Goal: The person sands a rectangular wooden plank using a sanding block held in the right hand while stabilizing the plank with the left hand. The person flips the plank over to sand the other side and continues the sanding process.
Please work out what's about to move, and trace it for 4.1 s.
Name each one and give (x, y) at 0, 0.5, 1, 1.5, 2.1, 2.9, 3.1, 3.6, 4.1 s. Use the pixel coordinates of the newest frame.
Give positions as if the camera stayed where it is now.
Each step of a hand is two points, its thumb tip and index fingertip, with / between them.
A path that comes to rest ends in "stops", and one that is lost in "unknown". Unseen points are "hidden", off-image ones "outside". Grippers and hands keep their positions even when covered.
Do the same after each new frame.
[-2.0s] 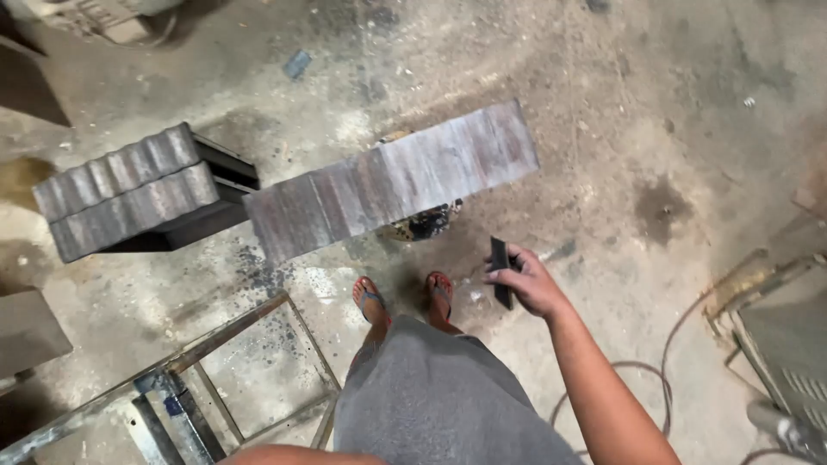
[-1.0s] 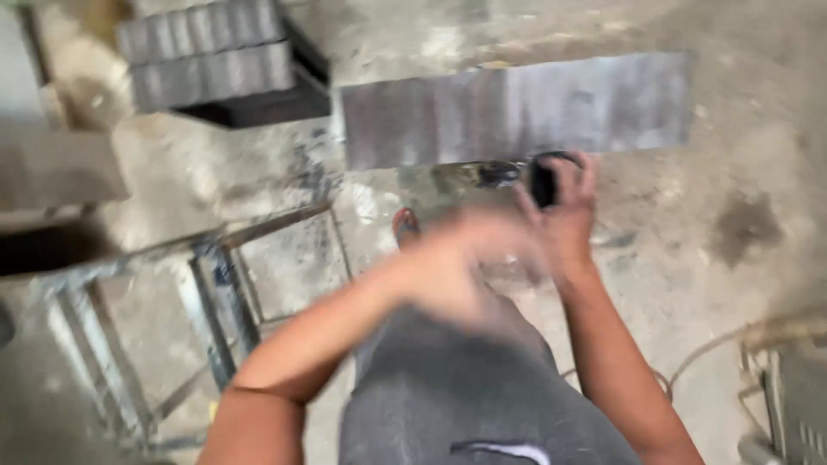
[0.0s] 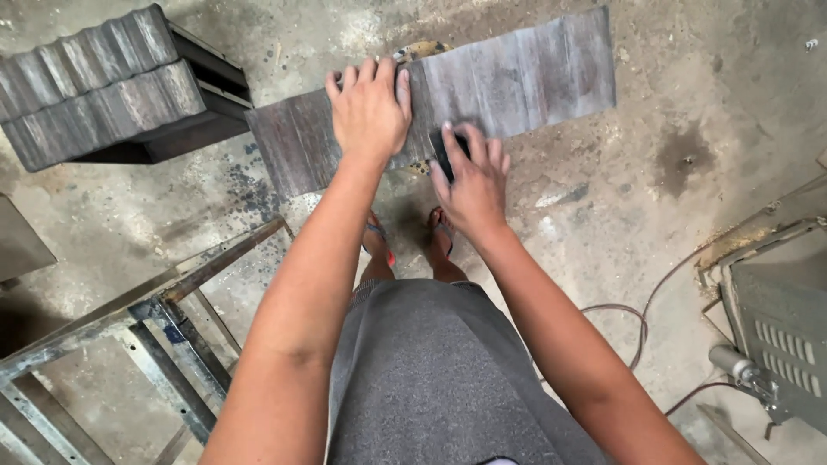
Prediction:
black sanding block: (448, 151) (466, 170) (454, 148) (450, 157) (453, 155) (454, 155) (453, 153) (472, 146) (444, 98)
right hand: (433, 164)/(444, 126) (452, 192)/(451, 146) (444, 180)/(440, 133) (436, 184)/(440, 134) (442, 186)/(441, 133) (443, 188)/(442, 131) (443, 190)/(441, 136) (457, 191)/(459, 136) (424, 132)/(430, 74)

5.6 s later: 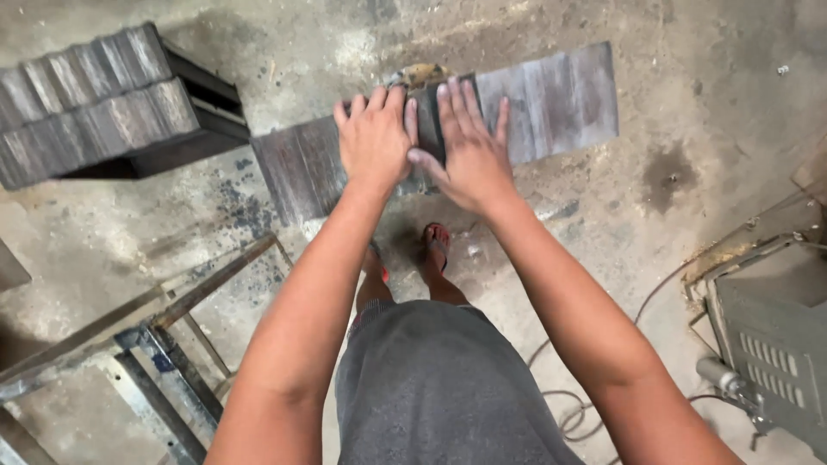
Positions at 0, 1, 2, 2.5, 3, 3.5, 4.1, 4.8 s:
black sanding block: (454, 110) (478, 214) (485, 175) (485, 172) (485, 167) (481, 154) (476, 117) (459, 96)
left hand: (411, 99)/(400, 99) (413, 96)/(402, 94) (433, 101)/(418, 91) (433, 100)/(420, 87) (432, 100)/(419, 86) (432, 100)/(420, 84) (427, 101)/(421, 85) (425, 107)/(425, 90)
right hand: (409, 157)/(443, 93) (467, 249)/(467, 200) (469, 206)/(475, 157) (468, 204)/(473, 155) (464, 199)/(471, 154) (459, 176)/(467, 139) (456, 153)/(464, 111) (448, 132)/(451, 91)

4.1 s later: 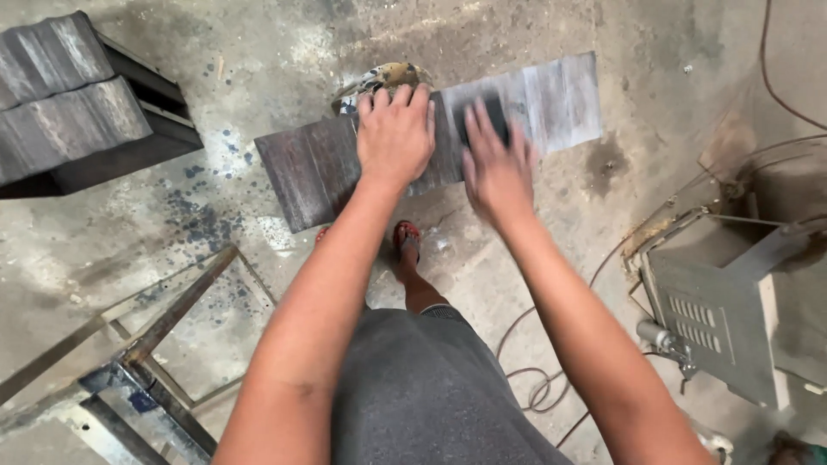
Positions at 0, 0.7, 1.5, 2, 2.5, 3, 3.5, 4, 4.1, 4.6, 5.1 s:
black sanding block: (481, 123) (460, 103) (513, 272) (443, 191) (451, 197) (456, 194) (456, 172) (458, 183) (460, 171) (433, 182) (438, 185)
left hand: (431, 108)/(421, 93) (426, 113)/(424, 97) (518, 276)/(511, 239) (474, 210)/(439, 169) (475, 211)/(441, 170) (485, 211)/(447, 171) (490, 194)/(458, 152) (488, 197)/(462, 155) (487, 195)/(461, 153) (462, 203)/(436, 157) (474, 211)/(439, 164)
right hand: (463, 158)/(467, 117) (451, 137)/(453, 98) (537, 269)/(515, 268) (469, 79)/(468, 44) (462, 81)/(465, 71) (467, 82)/(470, 77) (475, 78)/(482, 79) stops

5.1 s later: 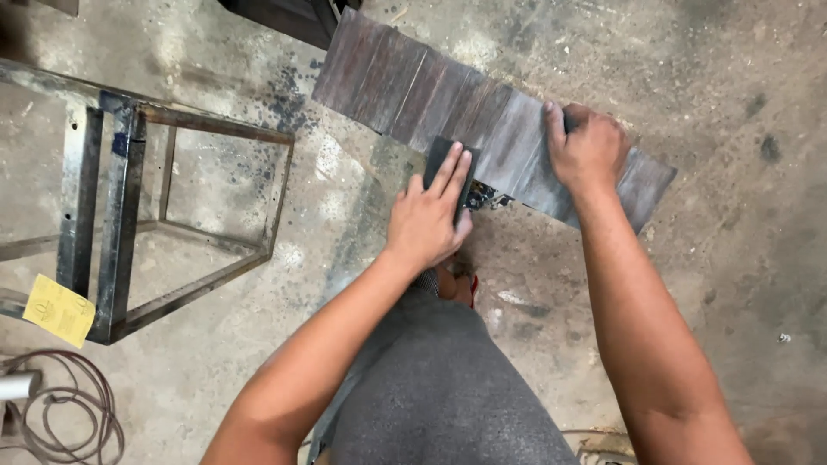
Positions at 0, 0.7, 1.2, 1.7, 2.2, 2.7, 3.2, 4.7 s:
black sanding block: (451, 169) (460, 162) (438, 204) (472, 167) (475, 162) (460, 156) (460, 150) (452, 165)
left hand: (462, 218)/(466, 152) (486, 199)/(475, 143) (460, 231)/(461, 179) (497, 205)/(490, 146) (499, 199)/(485, 141) (472, 197)/(473, 133) (469, 211)/(479, 127) (438, 188)/(470, 138)
right hand: (551, 109)/(558, 125) (547, 109)/(556, 126) (546, 112)/(557, 127) (550, 109)/(559, 128) (550, 101)/(561, 142) (549, 103)/(562, 143) (545, 105)/(551, 143) (546, 101)/(554, 134)

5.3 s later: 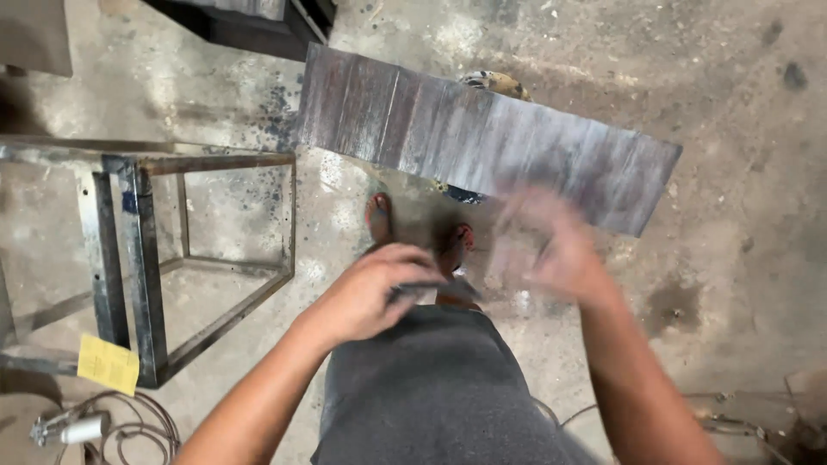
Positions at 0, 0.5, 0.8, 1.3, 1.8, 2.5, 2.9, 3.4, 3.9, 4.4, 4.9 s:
black sanding block: (426, 288) (504, 242) (442, 192) (453, 191) (454, 190) (459, 179) (447, 168) (441, 166) (427, 199) (431, 179) (438, 164)
left hand: (431, 298)/(444, 284) (415, 257)/(451, 203) (438, 94)/(427, 67) (446, 88)/(429, 79) (447, 85)/(429, 81) (449, 96)/(429, 81) (449, 95)/(430, 80) (445, 83)/(431, 72) (446, 84)/(429, 78) (448, 94)/(432, 77) (448, 94)/(430, 75)
right hand: (491, 258)/(499, 210) (489, 255)/(506, 230) (421, 203)/(442, 169) (426, 201)/(457, 163) (424, 200)/(458, 166) (430, 201)/(458, 159) (415, 186)/(443, 152) (413, 184)/(439, 151) (405, 205)/(429, 170) (405, 200)/(430, 157) (409, 190)/(435, 150)

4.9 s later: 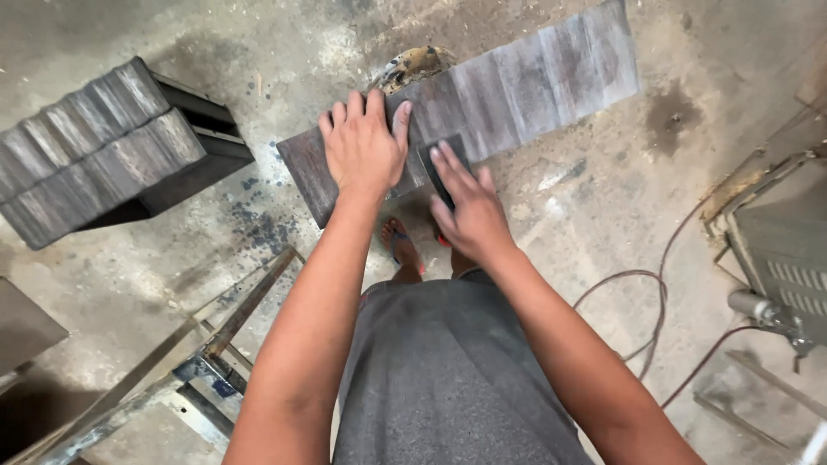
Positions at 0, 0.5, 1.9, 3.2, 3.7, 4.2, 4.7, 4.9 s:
black sanding block: (446, 165) (454, 174) (447, 164) (448, 146) (458, 164) (446, 118) (463, 175) (450, 133)
left hand: (410, 107)/(380, 104) (407, 106)/(378, 106) (407, 100)/(384, 103) (408, 98)/(384, 102) (410, 98)/(388, 95) (397, 96)/(390, 98) stops
right hand: (438, 203)/(436, 157) (444, 208)/(439, 159) (440, 207)/(435, 152) (443, 190)/(444, 135) (440, 213)/(446, 138) (439, 187)/(438, 107) (463, 208)/(450, 149) (447, 180)/(439, 121)

